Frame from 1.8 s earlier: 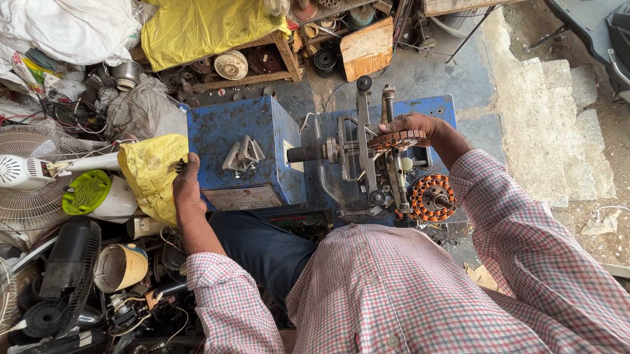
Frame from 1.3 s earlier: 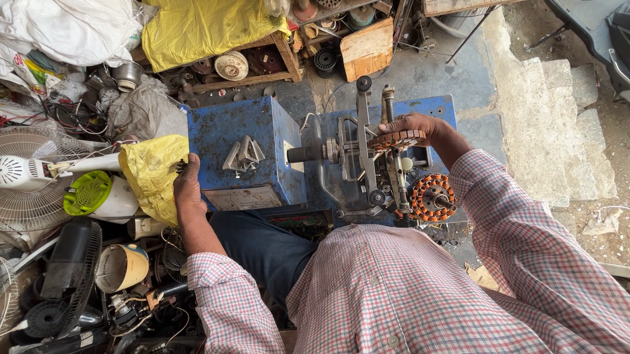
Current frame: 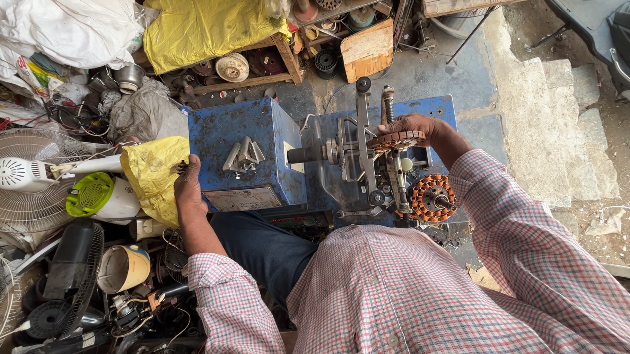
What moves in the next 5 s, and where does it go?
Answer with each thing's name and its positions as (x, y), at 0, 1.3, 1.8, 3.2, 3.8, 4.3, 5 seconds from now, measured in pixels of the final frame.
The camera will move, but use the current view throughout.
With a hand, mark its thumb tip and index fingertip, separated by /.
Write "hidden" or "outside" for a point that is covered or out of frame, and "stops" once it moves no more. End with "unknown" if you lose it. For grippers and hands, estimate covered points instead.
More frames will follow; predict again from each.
right hand: (381, 125)/(382, 141) (384, 115)/(380, 129) (373, 215)/(370, 204) (371, 222)/(380, 201) (369, 217)/(374, 202) (370, 218)/(377, 198) (361, 96)/(371, 79)

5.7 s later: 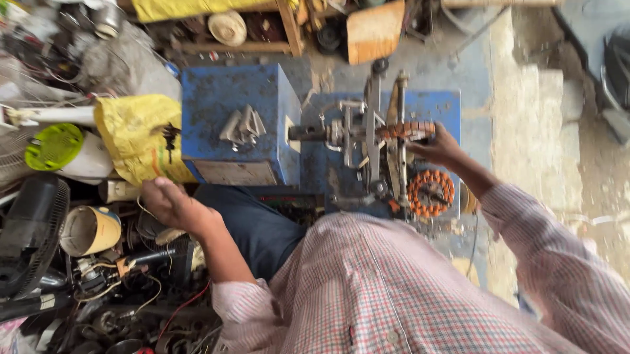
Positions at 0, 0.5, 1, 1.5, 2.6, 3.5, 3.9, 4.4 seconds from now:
slotted fan stator on a steel shaft: (407, 131) (421, 139) (418, 138) (414, 141) (428, 141) (424, 141) (425, 140) (430, 147)
left hand: (160, 180)/(165, 183) (355, 163)/(340, 135) (348, 189)/(347, 195) (387, 132)/(390, 135) (414, 110)/(407, 118) (405, 146)/(396, 151) (406, 134)/(399, 132) (421, 120)/(407, 114)
right hand: (408, 148)/(431, 126) (403, 144)/(427, 126) (413, 146)/(415, 127) (403, 151)/(400, 140) (422, 152)/(422, 121) (416, 148)/(427, 128) (418, 147)/(434, 121) (469, 137)/(436, 139)

